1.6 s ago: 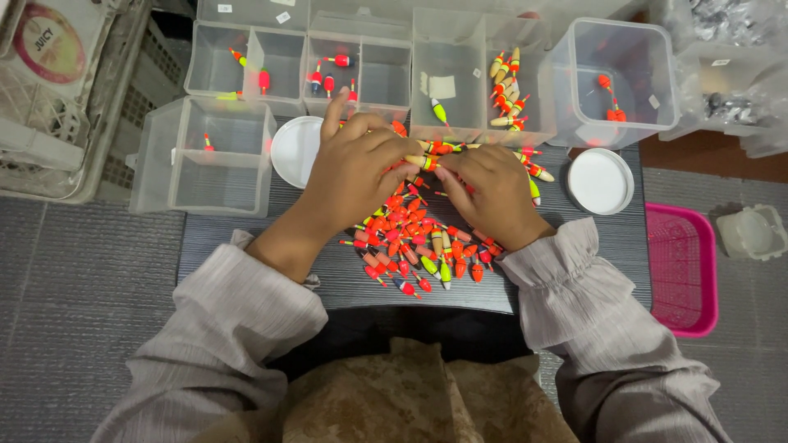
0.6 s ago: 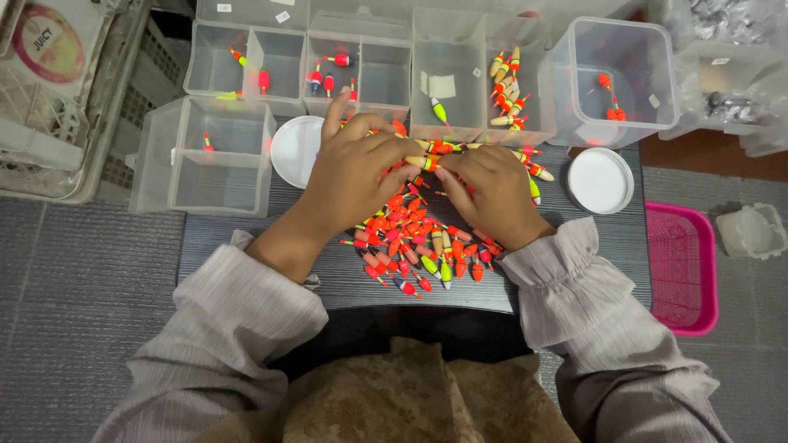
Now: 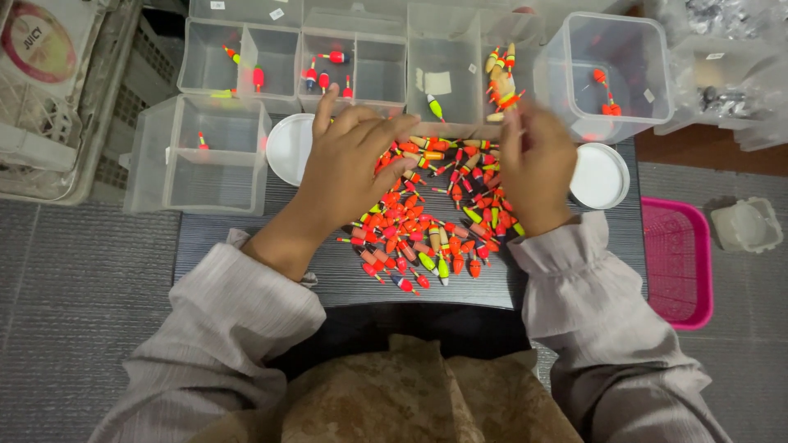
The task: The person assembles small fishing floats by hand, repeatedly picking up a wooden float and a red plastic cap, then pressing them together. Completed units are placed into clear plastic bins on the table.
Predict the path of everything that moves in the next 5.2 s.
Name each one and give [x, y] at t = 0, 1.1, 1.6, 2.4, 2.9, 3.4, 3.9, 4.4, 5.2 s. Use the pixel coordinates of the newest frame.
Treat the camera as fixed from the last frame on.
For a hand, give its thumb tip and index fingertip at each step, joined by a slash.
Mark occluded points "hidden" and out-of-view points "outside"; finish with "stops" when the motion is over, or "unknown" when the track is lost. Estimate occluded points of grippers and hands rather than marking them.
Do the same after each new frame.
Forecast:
left hand: [415, 158]/[416, 120] [419, 167]/[413, 157] [420, 169]/[414, 151] [425, 174]/[424, 144] [417, 160]/[419, 144] [415, 164]/[416, 148] [420, 166]/[421, 138] [420, 163]/[418, 149] [416, 159]/[420, 117]
right hand: [511, 114]/[514, 116] [433, 172]/[429, 162] [434, 171]/[429, 160] [440, 169]/[438, 157] [439, 170]/[434, 159] [440, 170]/[436, 157] [442, 169]/[438, 158] [442, 169]/[437, 157] [487, 129]/[490, 122]

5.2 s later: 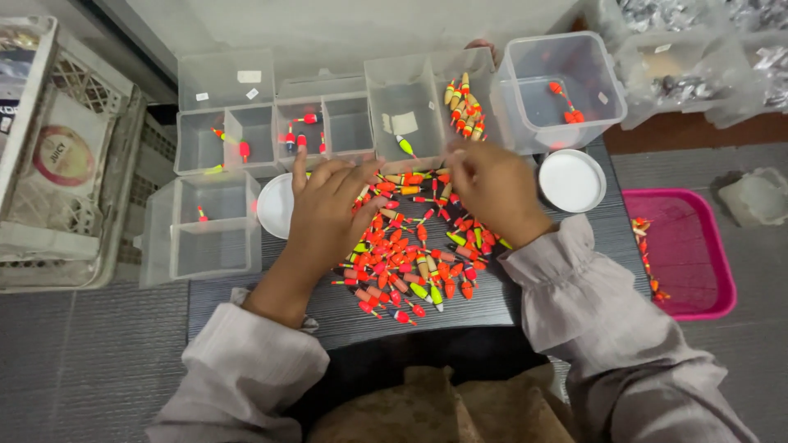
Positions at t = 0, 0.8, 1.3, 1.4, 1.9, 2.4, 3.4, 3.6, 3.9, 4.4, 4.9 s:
orange oval float: hidden hidden [395, 200] [391, 202] [382, 192] [372, 187] [376, 186] [375, 185] [376, 185] [378, 185] [385, 193]
left hand: [386, 197]/[381, 161] [386, 199]/[383, 175] [394, 206]/[388, 182] [399, 208]/[390, 192] [391, 199]/[383, 183] [379, 191]/[373, 183] [375, 194]/[381, 181] [377, 192]/[381, 180] [378, 192]/[380, 179] [376, 191]/[379, 180] [382, 199]/[387, 191]
right hand: [449, 159]/[450, 151] [426, 190]/[426, 180] [415, 199]/[411, 187] [408, 204]/[405, 191] [425, 181]/[418, 177] [436, 242]/[444, 236] [451, 219]/[449, 218] [441, 194]/[421, 173] [438, 204]/[431, 206] [416, 224]/[407, 214] [421, 204]/[413, 199]

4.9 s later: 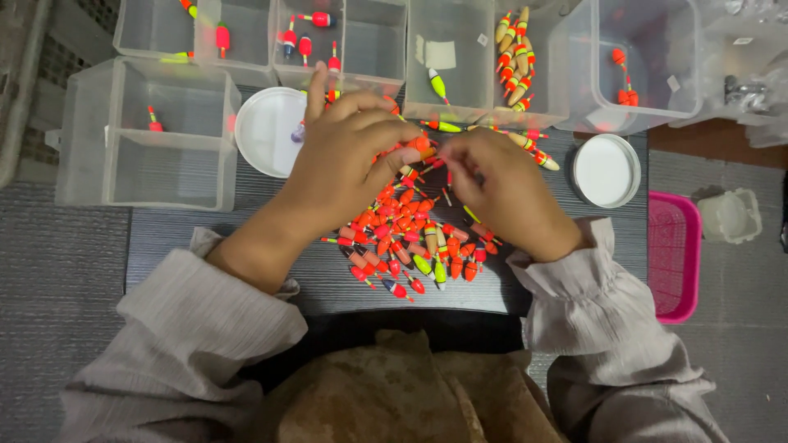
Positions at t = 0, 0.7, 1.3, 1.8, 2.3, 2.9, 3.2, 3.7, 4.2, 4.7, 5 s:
orange oval float: [420, 145] [434, 171] [435, 171] [428, 161] [424, 160] [424, 157] [442, 140] hidden hidden hidden hidden
left hand: [417, 152]/[420, 143] [429, 170]/[431, 173] [426, 170]/[429, 178] [412, 151]/[423, 154] [426, 159]/[423, 154] [436, 168]/[429, 138] [426, 161]/[434, 125] [420, 149]/[425, 122] [430, 174]/[432, 140] [426, 162]/[421, 156] [422, 158]/[417, 151]
right hand: [453, 166]/[446, 159] [459, 166]/[456, 164] [454, 168]/[452, 167] [440, 170]/[434, 182] [445, 169]/[439, 175] [443, 167]/[436, 171] [461, 151]/[458, 164] [492, 139]/[492, 144] [448, 175]/[452, 165] [437, 172]/[439, 152] [437, 169]/[439, 147]

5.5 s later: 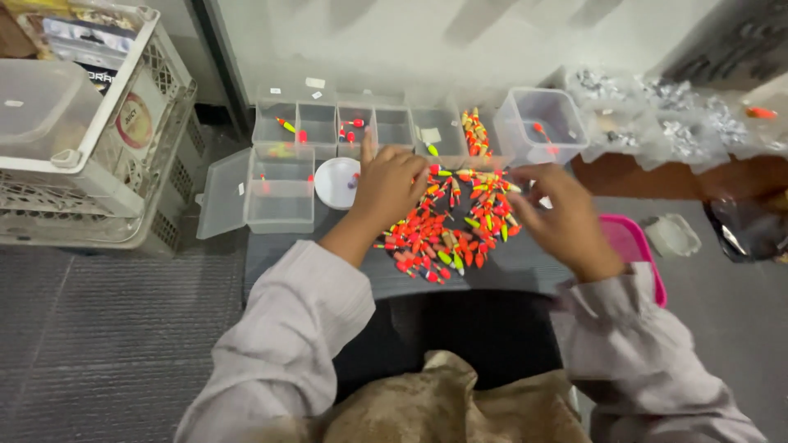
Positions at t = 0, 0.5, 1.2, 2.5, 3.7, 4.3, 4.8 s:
pink and dark blue float: hidden hidden hidden [420, 197] hidden [353, 136] [353, 136]
left hand: [428, 172]/[425, 170] [426, 172]/[420, 185] [428, 173]/[421, 170] [432, 176]/[428, 178] [365, 125]/[362, 131] [372, 118]/[361, 105] [356, 268]/[356, 264]
right hand: [506, 197]/[514, 179] [547, 263]/[546, 243] [429, 187]/[427, 167] [432, 192]/[432, 169] [465, 369]/[448, 347] [429, 307]/[458, 307] [420, 295]/[442, 304]

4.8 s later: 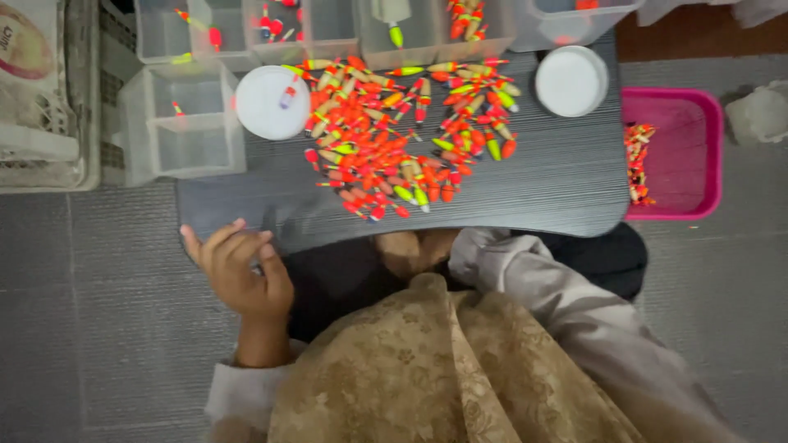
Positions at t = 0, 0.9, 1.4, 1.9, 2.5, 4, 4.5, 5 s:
orange oval float: hidden hidden hidden hidden hidden [452, 152] [458, 138] [464, 134]
left hand: [267, 246]/[273, 236] outside [308, 423]/[318, 410] [418, 165]/[424, 145] [452, 153]/[442, 152] [457, 162]/[457, 145] [453, 160]/[450, 147] [453, 159]/[450, 147]
right hand: [409, 211]/[434, 219] [468, 440]/[454, 392] [513, 325]/[507, 274] [462, 198]/[452, 181] [448, 164]/[448, 150] [486, 161]/[491, 140] [587, 217]/[569, 215] [590, 198]/[574, 203]

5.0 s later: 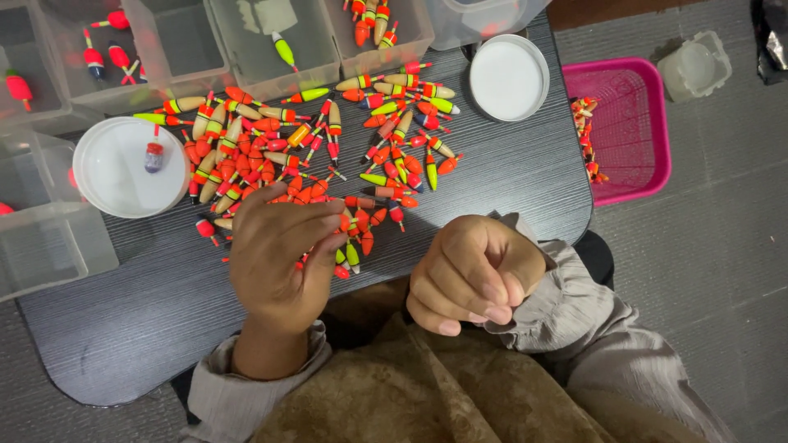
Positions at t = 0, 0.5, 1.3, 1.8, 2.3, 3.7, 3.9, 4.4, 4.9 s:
orange oval float: [343, 221] [334, 232] [319, 205] [318, 208] [321, 200] outside stops
left hand: [349, 234]/[341, 219] [346, 232]/[338, 214] [323, 211]/[320, 189] [313, 212]/[309, 187] [320, 209]/[315, 184] [323, 209]/[319, 198] [320, 212]/[318, 203] stops
right hand: [520, 301]/[501, 303] [394, 230]/[396, 224] [349, 199]/[347, 196] [350, 200]/[346, 197] [354, 194]/[347, 189] [346, 194]/[335, 180] [343, 206]/[334, 173] [346, 204]/[344, 183] [341, 209]/[337, 180]

